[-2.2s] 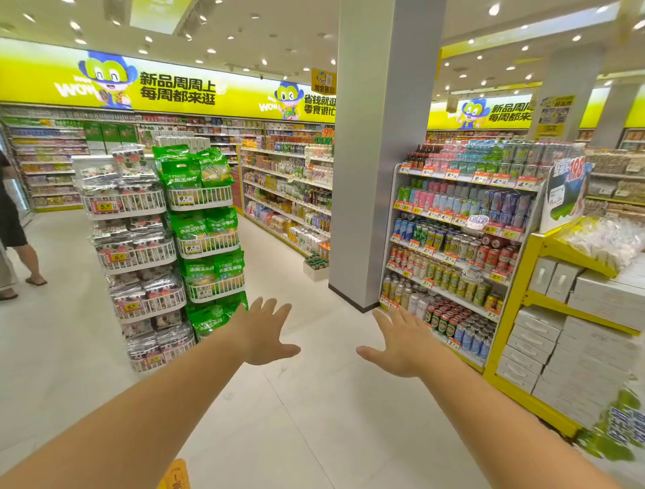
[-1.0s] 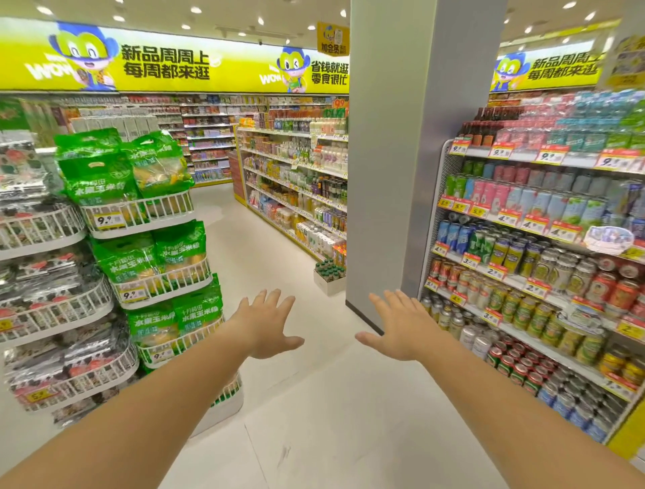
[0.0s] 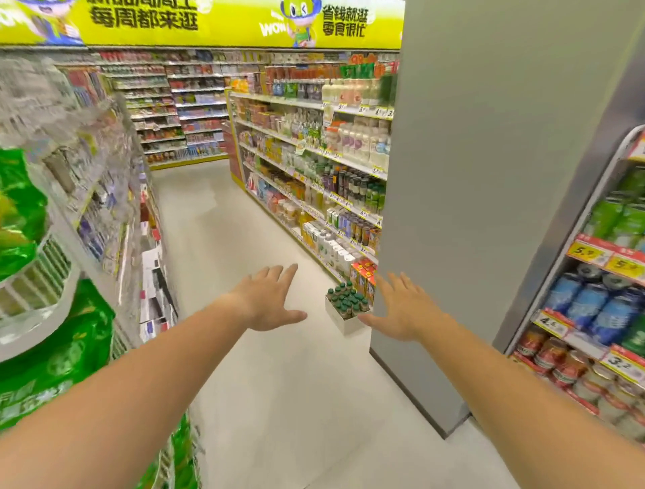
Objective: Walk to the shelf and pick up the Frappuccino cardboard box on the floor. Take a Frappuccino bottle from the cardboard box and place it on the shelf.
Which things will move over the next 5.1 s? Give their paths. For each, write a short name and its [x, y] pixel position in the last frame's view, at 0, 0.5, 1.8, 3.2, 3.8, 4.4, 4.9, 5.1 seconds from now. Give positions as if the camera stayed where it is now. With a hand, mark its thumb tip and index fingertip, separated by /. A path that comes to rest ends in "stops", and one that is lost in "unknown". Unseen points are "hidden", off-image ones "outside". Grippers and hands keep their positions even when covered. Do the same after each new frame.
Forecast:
green-capped Frappuccino bottle: hidden hidden [332, 236] [342, 287] [343, 265] [350, 225] [378, 199] [393, 197]
green-capped Frappuccino bottle: hidden hidden [340, 249] [355, 310] [358, 290] [356, 228] [386, 204] [402, 202]
left hand: [307, 309]/[294, 259] [307, 216]/[300, 197] [329, 238]/[341, 232] [341, 289]/[343, 288] [347, 261]/[351, 264] [352, 229]/[358, 221] [380, 198]/[381, 190] [397, 197]/[396, 188]
right hand: [360, 310]/[376, 267] [335, 218]/[348, 199] [340, 248]/[355, 248] [350, 313]/[355, 310] [357, 294]/[361, 290] [358, 230]/[363, 227] [389, 201]/[390, 200] [405, 198]/[406, 197]

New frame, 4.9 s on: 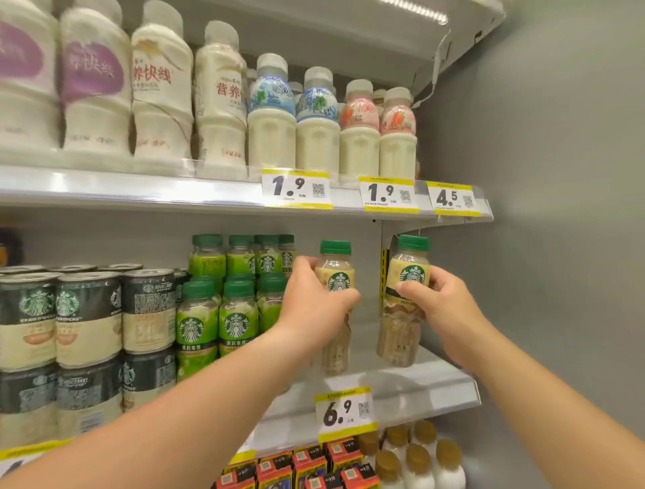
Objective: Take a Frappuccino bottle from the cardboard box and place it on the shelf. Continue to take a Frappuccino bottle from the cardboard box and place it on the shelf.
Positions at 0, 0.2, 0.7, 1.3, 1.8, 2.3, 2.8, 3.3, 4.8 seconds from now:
green-capped Frappuccino bottle: [335, 305] [343, 285] [325, 274] [313, 271] [308, 271] stops
green-capped Frappuccino bottle: [404, 300] [393, 284] [364, 274] [337, 270] [328, 271] [327, 263] stops
left hand: [356, 293]/[328, 262] [362, 274]/[345, 250] [341, 270]/[334, 251] [324, 295]/[307, 284] [322, 297]/[300, 283] [337, 317]/[314, 300] [387, 390]/[365, 339] outside outside
right hand: [397, 287]/[395, 280] [385, 270]/[385, 266] [354, 268]/[352, 265] [330, 293]/[336, 283] [324, 293]/[326, 284] [339, 300]/[349, 284] [429, 410]/[434, 357] outside outside

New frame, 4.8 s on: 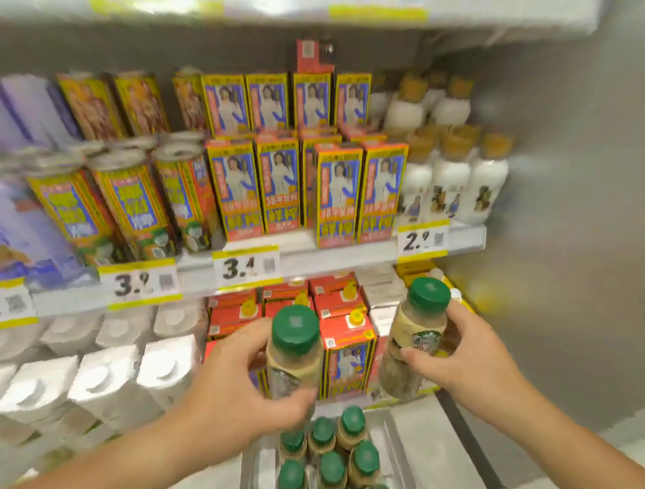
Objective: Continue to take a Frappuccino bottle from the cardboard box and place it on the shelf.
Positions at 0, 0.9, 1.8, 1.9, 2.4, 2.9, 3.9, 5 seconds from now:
green-capped Frappuccino bottle: [294, 368] outside outside outside outside outside outside outside
green-capped Frappuccino bottle: [414, 338] outside outside outside outside outside outside outside
left hand: [314, 391]/[314, 344] outside outside outside outside outside [444, 41]/outside outside
right hand: [405, 358]/[410, 321] outside outside outside outside outside [534, 46]/[537, 4] outside

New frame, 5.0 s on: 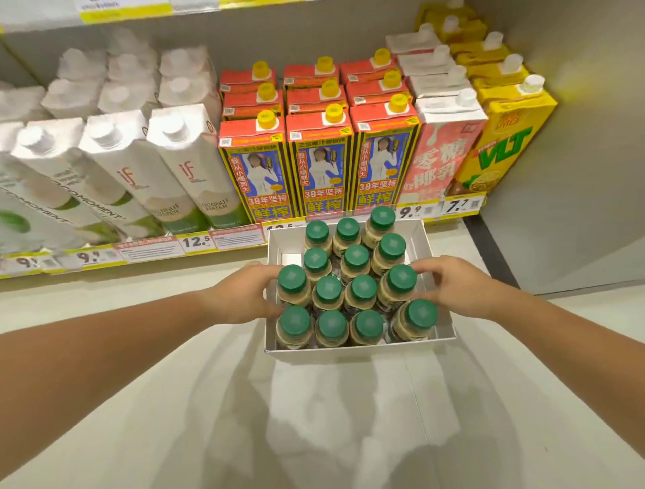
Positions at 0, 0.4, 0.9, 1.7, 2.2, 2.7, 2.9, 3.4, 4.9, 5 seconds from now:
green-capped Frappuccino bottle: [294, 287] [292, 280] [286, 259] hidden hidden hidden hidden hidden hidden hidden
green-capped Frappuccino bottle: [397, 287] [391, 287] [430, 265] hidden hidden hidden hidden hidden hidden hidden
left hand: [287, 315]/[301, 294] [298, 306]/[304, 281] [296, 281]/[301, 246] unknown
right hand: [410, 298]/[400, 278] [393, 301]/[390, 289] [427, 280]/[425, 264] unknown

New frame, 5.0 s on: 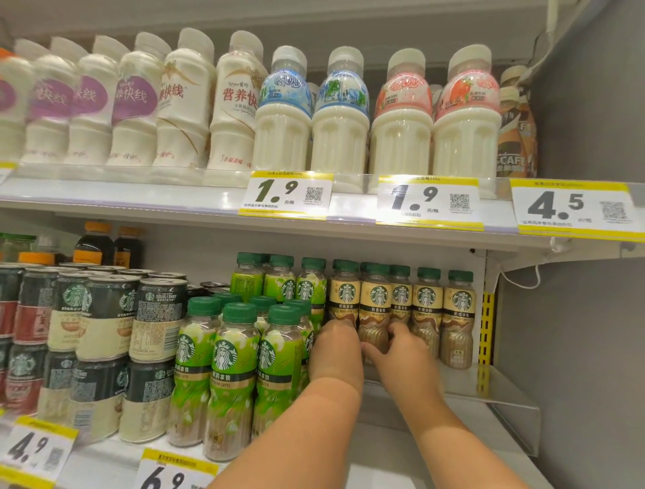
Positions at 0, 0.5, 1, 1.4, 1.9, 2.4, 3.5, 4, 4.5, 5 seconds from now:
green-capped Frappuccino bottle: hidden hidden hidden hidden outside outside outside outside outside [354, 382]
green-capped Frappuccino bottle: hidden hidden hidden hidden hidden hidden hidden outside outside [436, 433]
left hand: [341, 340]/[335, 330] [340, 390]/[352, 355] [370, 446]/[371, 382] outside outside outside outside outside outside [389, 388]/[357, 326]
right hand: [362, 340]/[389, 328] [395, 374]/[403, 327] [406, 451]/[443, 380] outside unknown

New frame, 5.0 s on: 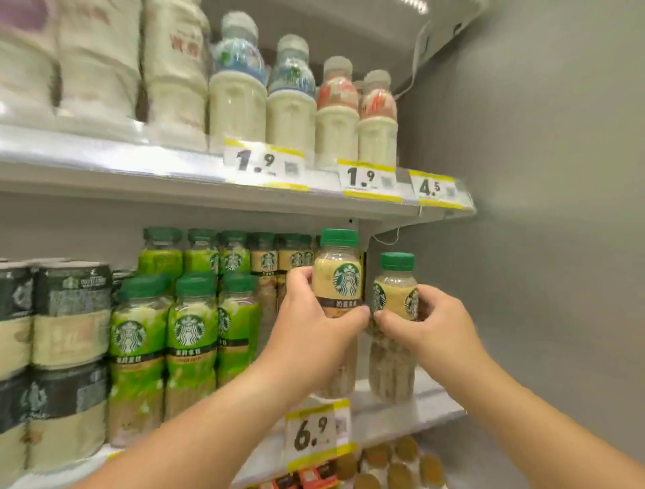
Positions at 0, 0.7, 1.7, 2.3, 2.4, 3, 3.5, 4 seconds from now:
green-capped Frappuccino bottle: [337, 313] [324, 278] [318, 276] [315, 276] [315, 276] [315, 276] hidden hidden
green-capped Frappuccino bottle: [393, 327] [359, 277] [340, 276] [338, 276] [338, 276] [338, 276] hidden hidden
left hand: [367, 307]/[332, 274] [346, 279]/[328, 256] [326, 297]/[310, 300] [326, 308]/[311, 293] [325, 320]/[315, 290] [392, 428]/[369, 334] outside outside
right hand: [376, 315]/[383, 309] [345, 266]/[358, 265] [331, 306]/[339, 295] [335, 308]/[342, 291] [343, 313]/[349, 288] [399, 403]/[401, 330] outside outside

